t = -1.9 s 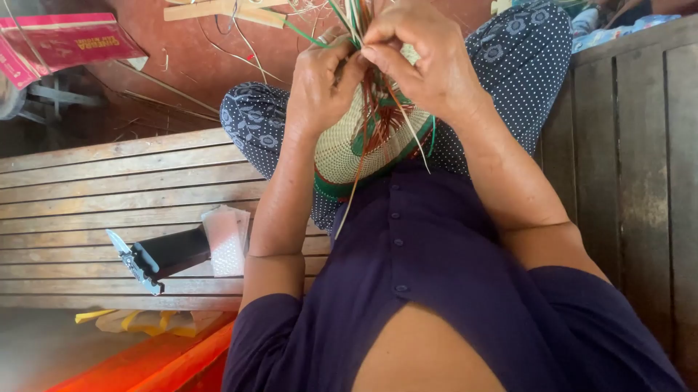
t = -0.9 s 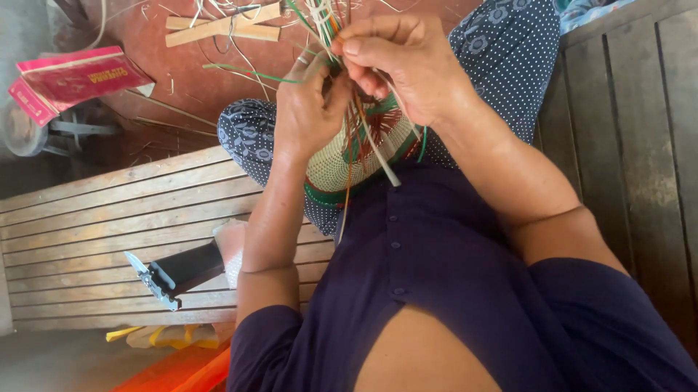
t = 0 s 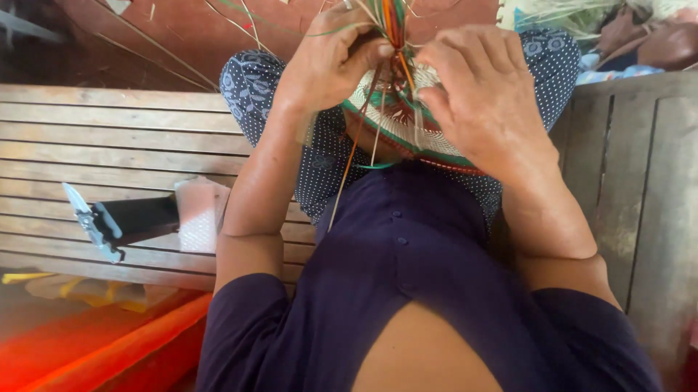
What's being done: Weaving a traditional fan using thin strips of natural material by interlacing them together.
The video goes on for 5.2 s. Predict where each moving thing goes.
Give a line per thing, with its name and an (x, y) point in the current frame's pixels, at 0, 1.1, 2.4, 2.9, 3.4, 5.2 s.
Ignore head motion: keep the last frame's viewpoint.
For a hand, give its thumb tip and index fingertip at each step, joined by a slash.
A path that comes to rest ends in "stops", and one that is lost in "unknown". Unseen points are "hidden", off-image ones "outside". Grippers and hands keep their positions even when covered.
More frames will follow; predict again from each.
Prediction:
woven fan with green and red trim and loose strips: (398, 118) (410, 123) (427, 141) (421, 137) (425, 145) (363, 83)
left hand: (395, 42)/(385, 43) (405, 50)/(365, 75) (351, 73)/(356, 76) (346, 72)/(358, 62) (346, 80)/(340, 97) outside/(326, 7)
right hand: (427, 87)/(427, 60) (412, 79)/(405, 85) (356, 98)/(376, 92) (373, 100)/(375, 97) (362, 77)/(360, 76) (405, 25)/(399, 14)

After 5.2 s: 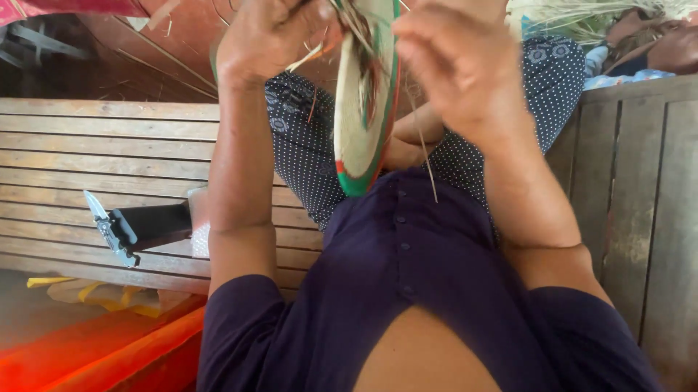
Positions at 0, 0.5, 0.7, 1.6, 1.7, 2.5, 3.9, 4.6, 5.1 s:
woven fan with green and red trim and loose strips: (366, 93) (378, 111) (377, 112) (384, 127) (386, 127) (390, 131) (389, 121) (401, 118) (418, 100)
left hand: (333, 5)/(330, 23) (375, 29)/(362, 44) (370, 29)/(369, 40) (375, 68)/(368, 71) (377, 68)/(376, 68) (382, 66)/(365, 86) (386, 52)/(363, 71) (389, 56)/(373, 67) (389, 42)/(353, 67)
right hand: (403, 38)/(397, 28) (367, 38)/(371, 14) (365, 42)/(374, 43) (395, 77)/(407, 64) (394, 86)/(405, 63) (384, 31)/(361, 17) (388, 59)/(390, 59) (402, 29)/(390, 39) (421, 34)/(431, 45)

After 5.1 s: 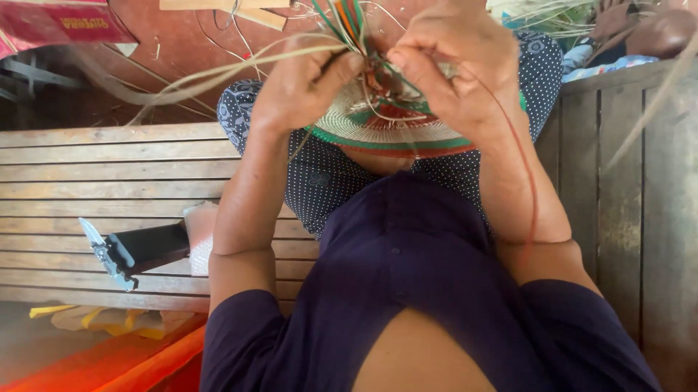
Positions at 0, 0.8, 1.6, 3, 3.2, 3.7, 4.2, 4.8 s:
woven fan with green and red trim and loose strips: (395, 109) (373, 125) (374, 126) (384, 128) (385, 128) (391, 128) (394, 134) (376, 130)
left hand: (362, 55)/(330, 81) (352, 73)/(327, 91) (344, 68)/(346, 83) (342, 76)/(337, 98) (342, 79)/(342, 89) (342, 84)/(341, 103) (345, 96)/(343, 107) (314, 91)/(326, 79)
right hand: (389, 48)/(400, 57) (365, 80)/(368, 82) (346, 91)/(349, 91) (334, 58)/(351, 62) (333, 65)/(350, 64) (374, 102)/(362, 102) (357, 100)/(360, 103) (391, 160)/(366, 125)

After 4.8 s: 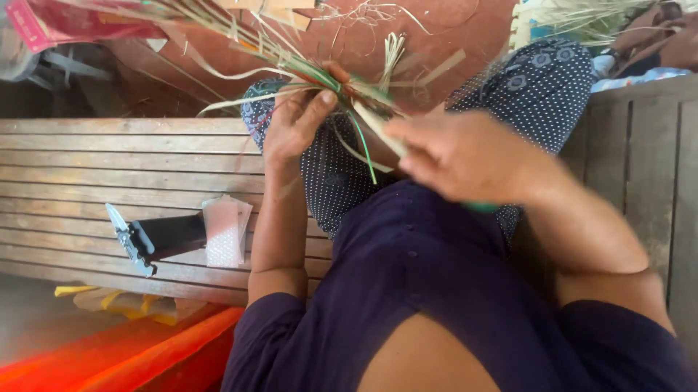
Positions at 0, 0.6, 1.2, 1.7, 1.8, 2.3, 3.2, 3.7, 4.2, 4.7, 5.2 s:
woven fan with green and red trim and loose strips: (393, 133) (411, 93) (422, 118) (423, 120) (421, 120) (422, 125) (422, 134) (425, 132) stops
left hand: (333, 92)/(346, 80) (370, 46)/(363, 66) (393, 57)/(404, 68) (393, 49)/(378, 75) (394, 51)/(395, 61) (393, 51)/(399, 57) (378, 77)/(388, 65) (380, 74)/(392, 66) (381, 75)/(391, 62) (381, 72)/(391, 67) (383, 80)/(378, 95)
right hand: (406, 163)/(383, 127) (370, 159)/(368, 148) (417, 34)/(400, 26) (418, 33)/(422, 48) (414, 25)/(423, 46) (401, 114)/(405, 124) (414, 81)/(414, 77) (395, 85)/(410, 79) (425, 68)/(412, 74) (393, 79)/(406, 74) (410, 80)/(397, 80)

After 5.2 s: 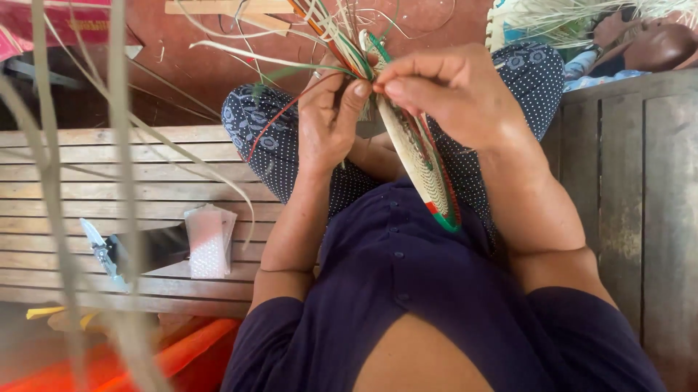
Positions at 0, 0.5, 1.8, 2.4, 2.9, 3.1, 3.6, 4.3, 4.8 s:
woven fan with green and red trim and loose strips: (412, 136) (382, 96) (361, 136) (375, 130) stops
left hand: (364, 84)/(360, 99) (339, 27)/(352, 23) (370, 56)/(365, 76) (373, 62)/(336, 83) (374, 62)/(361, 81) (379, 65)/(374, 71) (367, 59)/(346, 79) stops
right hand: (391, 84)/(379, 84) (458, 36)/(429, 34) (355, 98)/(356, 100) (388, 87)/(385, 82) (379, 71)/(370, 68) (374, 54)/(369, 50) (374, 48)/(371, 34) (399, 40)/(388, 3) (379, 47)/(377, 47)

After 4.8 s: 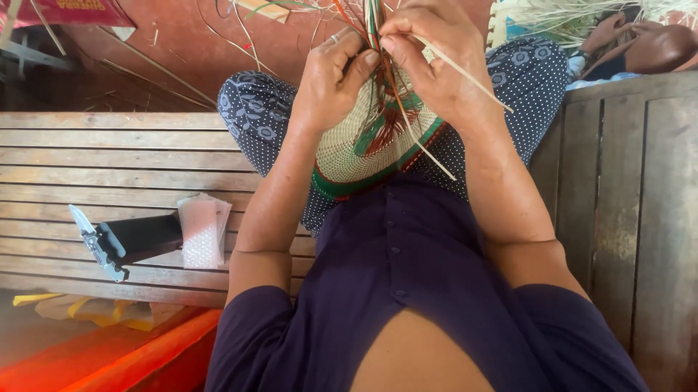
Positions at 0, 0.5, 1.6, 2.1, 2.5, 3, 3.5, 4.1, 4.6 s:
woven fan with green and red trim and loose strips: (382, 125) (380, 125) (397, 129) (399, 128) (399, 130) (401, 128) (402, 128) (406, 129) (416, 133)
left hand: (374, 51)/(349, 72) (369, 49)/(344, 72) (383, 87)/(380, 84) (388, 82)/(384, 85) (384, 77)/(369, 85) (382, 64)/(351, 86) (384, 67)/(347, 89) (387, 65)/(363, 88) (392, 73)/(372, 89)
right hand: (387, 36)/(385, 37) (385, 79)/(378, 71) (396, 100)/(403, 87) (391, 88)/(387, 80) (394, 56)/(385, 65) (407, 75)/(408, 69) (403, 87)/(413, 64) (400, 81)/(392, 88) (408, 60)/(392, 59)

